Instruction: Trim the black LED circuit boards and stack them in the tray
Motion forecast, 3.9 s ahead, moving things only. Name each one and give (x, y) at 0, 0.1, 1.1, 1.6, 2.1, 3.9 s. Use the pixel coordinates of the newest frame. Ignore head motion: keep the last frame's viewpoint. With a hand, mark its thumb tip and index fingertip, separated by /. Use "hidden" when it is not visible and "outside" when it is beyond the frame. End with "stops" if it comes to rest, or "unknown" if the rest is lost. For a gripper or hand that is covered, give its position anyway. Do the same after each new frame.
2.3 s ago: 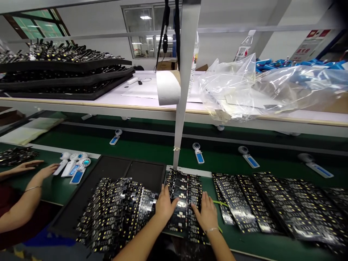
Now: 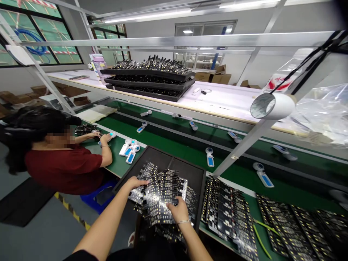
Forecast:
fanned batch of black LED circuit panels: (162, 196) (162, 196) (159, 201) (163, 199) (218, 207) (222, 209)
pile of black LED circuit panels: hidden hidden hidden hidden (174, 205) (167, 199)
left hand: (148, 182)/(141, 180) (148, 183)/(142, 181) (145, 193)/(146, 192) (151, 191)/(151, 185) (204, 196)/(199, 184) (163, 191)/(160, 185)
right hand: (170, 203)/(175, 198) (169, 203)/(174, 197) (170, 202)/(174, 195) (173, 200)/(176, 193) (235, 216)/(232, 207) (239, 241)/(226, 233)

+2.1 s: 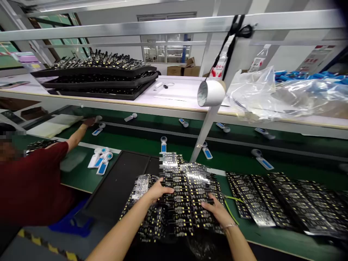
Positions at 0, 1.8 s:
fanned batch of black LED circuit panels: (189, 197) (196, 197)
pile of black LED circuit panels: (144, 209) (138, 204)
left hand: (173, 191)/(171, 180) (136, 197)/(136, 190)
right hand: (203, 201)/(203, 193) (208, 223)/(201, 217)

